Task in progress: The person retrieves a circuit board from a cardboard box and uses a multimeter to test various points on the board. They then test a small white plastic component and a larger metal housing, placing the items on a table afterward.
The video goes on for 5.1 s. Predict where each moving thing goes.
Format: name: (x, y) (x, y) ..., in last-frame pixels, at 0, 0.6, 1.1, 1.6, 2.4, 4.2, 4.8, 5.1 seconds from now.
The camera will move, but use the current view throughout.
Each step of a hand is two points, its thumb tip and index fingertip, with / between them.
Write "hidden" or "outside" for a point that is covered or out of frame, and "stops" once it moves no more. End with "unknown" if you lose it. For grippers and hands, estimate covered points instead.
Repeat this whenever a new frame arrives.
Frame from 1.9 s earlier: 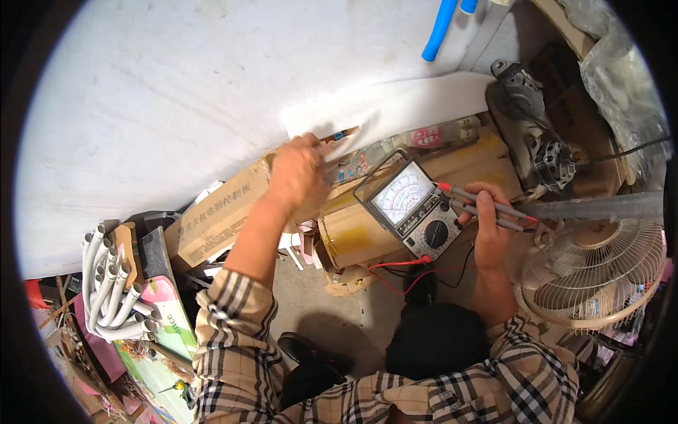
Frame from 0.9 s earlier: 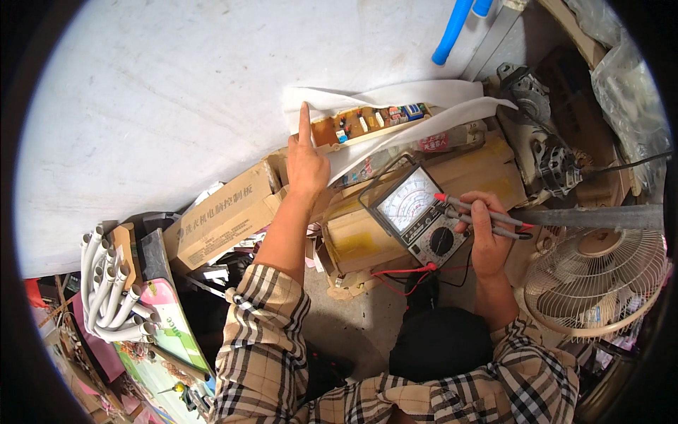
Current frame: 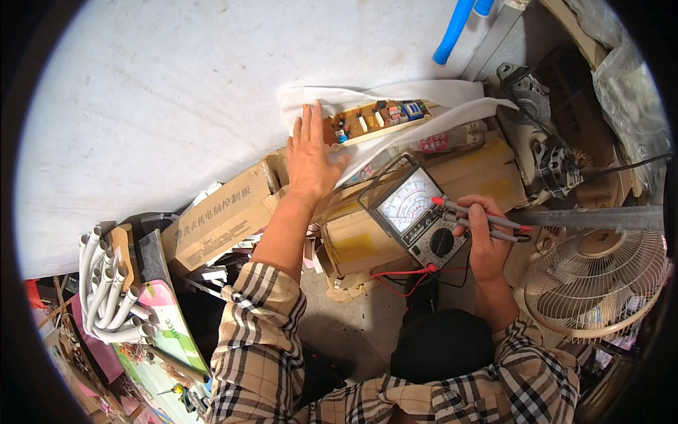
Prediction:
white foam sleeve with circuit board: (390, 114) (389, 110) (387, 112) (389, 114) (315, 143) (183, 243) stops
red and black test probes: (482, 217) (485, 217) (485, 215) (481, 221) (496, 236) (463, 208) (463, 200) (463, 199)
printed clear plastic bag: (418, 146) (418, 146) (418, 146) (418, 146) (418, 146) (418, 146) (377, 138) (384, 134)
left hand: (338, 147)/(312, 104) (308, 136)/(273, 131) (306, 121)/(299, 129) (314, 119)/(311, 125) (248, 196)/(248, 189) (325, 258)/(312, 248) (315, 159)/(301, 151) (322, 149)/(319, 149)
right hand: (477, 206)/(463, 202) (478, 204)/(465, 200) (481, 201)/(467, 197) (474, 207)/(462, 204) (494, 218)/(478, 214) (415, 245)/(457, 188) stops

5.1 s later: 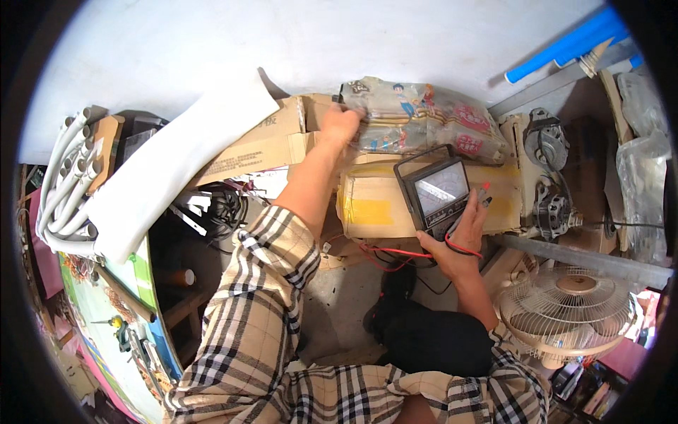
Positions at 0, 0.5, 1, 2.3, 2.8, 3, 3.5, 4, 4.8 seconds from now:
black analog multimeter: (443, 197) (445, 199) (447, 202) (436, 199) (444, 198) (455, 209) (354, 284) (324, 276) (350, 282)
red and black test probes: (481, 199) (483, 198) (482, 198) (482, 199) (492, 204) (503, 210) (383, 257) (334, 252) (397, 275)
printed clear plastic bag: (424, 119) (436, 117) (432, 118) (427, 121) (441, 129) stops
long cardboard box with yellow tape: (418, 198) (418, 198) (418, 198) (418, 198) (410, 200) (416, 199) (431, 183) (426, 189) (421, 184)
left hand: (359, 109)/(354, 110) (417, 146)/(425, 132) (439, 144)/(425, 133) (339, 118)/(341, 120) (338, 184)/(328, 181) (349, 201)/(342, 192) (347, 180)/(336, 164) (375, 176)/(354, 153) (368, 226)/(375, 170)
right hand: (423, 235)/(477, 190) (426, 235)/(477, 191) (426, 235)/(477, 190) (424, 235)/(477, 191) (433, 236)/(487, 195) (441, 252)/(497, 206) (390, 308)/(376, 268) (357, 292)/(329, 262) (384, 287)/(377, 268)

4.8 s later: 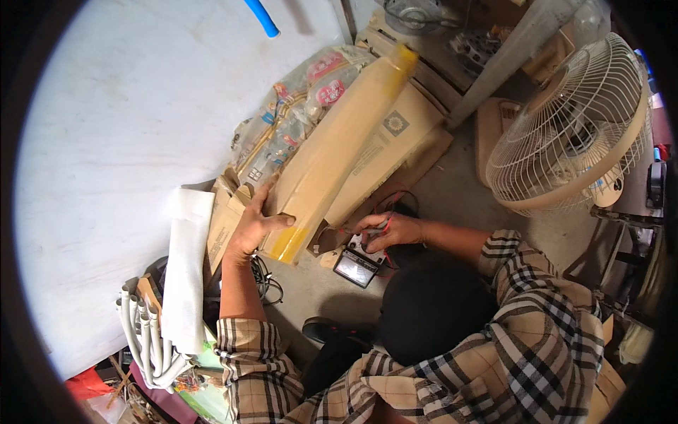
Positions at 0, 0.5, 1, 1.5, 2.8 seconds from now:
red and black test probes: (375, 230) (401, 172) (394, 120) (409, 144) (415, 132)
long cardboard box with yellow tape: (337, 148) (312, 165) (310, 176) (298, 182) (308, 167)
left hand: (292, 221)/(280, 179) (250, 217)/(269, 206) (243, 222)/(262, 210) (200, 279)/(205, 248) (203, 232)/(227, 223)
right hand: (368, 248)/(357, 237) (384, 166)/(383, 171) (375, 93)/(375, 100) (392, 122)/(398, 123) (396, 101)/(395, 100)

